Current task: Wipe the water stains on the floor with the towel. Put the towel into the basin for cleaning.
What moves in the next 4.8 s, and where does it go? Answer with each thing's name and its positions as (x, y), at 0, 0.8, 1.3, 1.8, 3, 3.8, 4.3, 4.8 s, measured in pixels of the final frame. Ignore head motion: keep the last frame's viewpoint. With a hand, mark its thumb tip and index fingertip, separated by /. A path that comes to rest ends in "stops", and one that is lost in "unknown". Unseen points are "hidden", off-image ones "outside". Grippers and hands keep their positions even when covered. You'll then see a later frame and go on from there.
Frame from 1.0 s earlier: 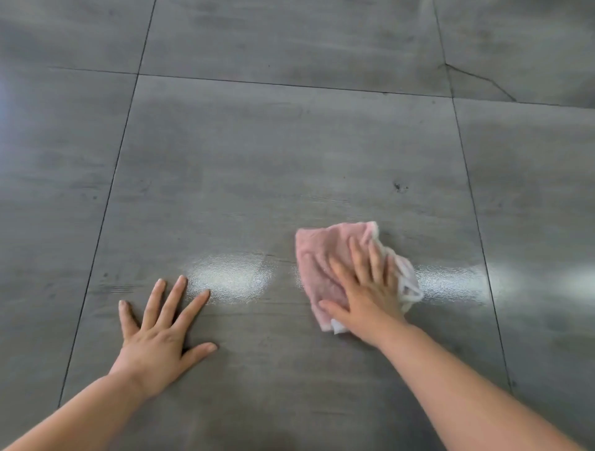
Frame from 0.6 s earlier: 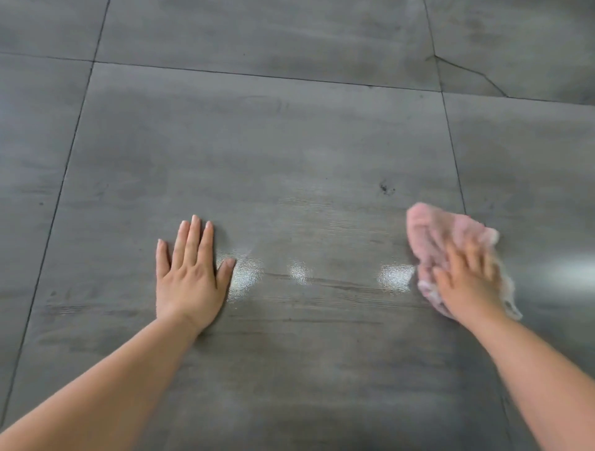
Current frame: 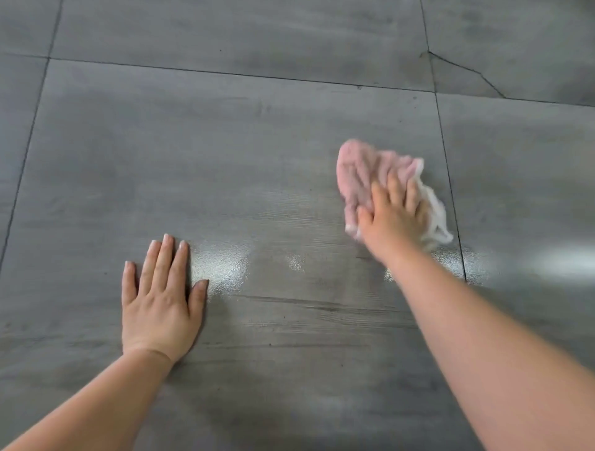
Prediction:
pink towel with white trim: (387, 192) (339, 326) (377, 201) (465, 332) hidden hidden hidden hidden
left hand: (203, 276)/(181, 248) (201, 276)/(183, 247) (198, 278)/(180, 236) (203, 281)/(182, 234) unknown
right hand: (361, 202)/(370, 171) (318, 373)/(308, 320) (343, 208)/(359, 177) (390, 332)/(444, 290) unknown

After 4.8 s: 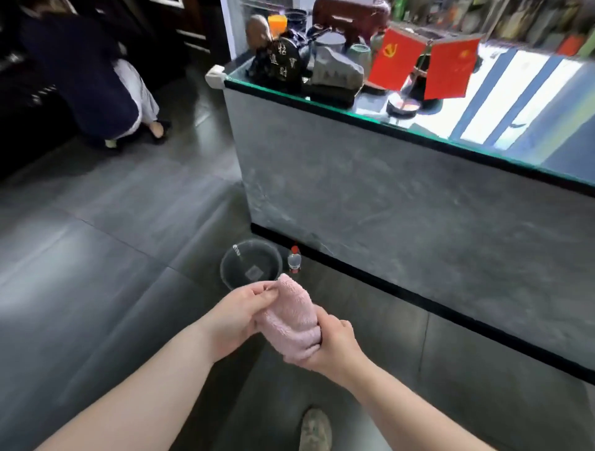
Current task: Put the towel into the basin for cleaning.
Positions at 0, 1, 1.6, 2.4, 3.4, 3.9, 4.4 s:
pink towel with white trim: (290, 319) (246, 264) (245, 269) (243, 266) (250, 269) (239, 248) (239, 257)
left hand: (281, 288)/(297, 293) (236, 265)/(240, 264) (243, 260)/(243, 262) (238, 264)/(249, 268) (248, 270)/(251, 259) (241, 248)/(241, 244) (235, 247)/(239, 247)
right hand: (280, 352)/(287, 314) (249, 263)/(249, 258) (238, 266)/(239, 269) (249, 256)/(247, 255) (250, 275)/(252, 272) (233, 255)/(241, 250) (245, 244)/(239, 247)

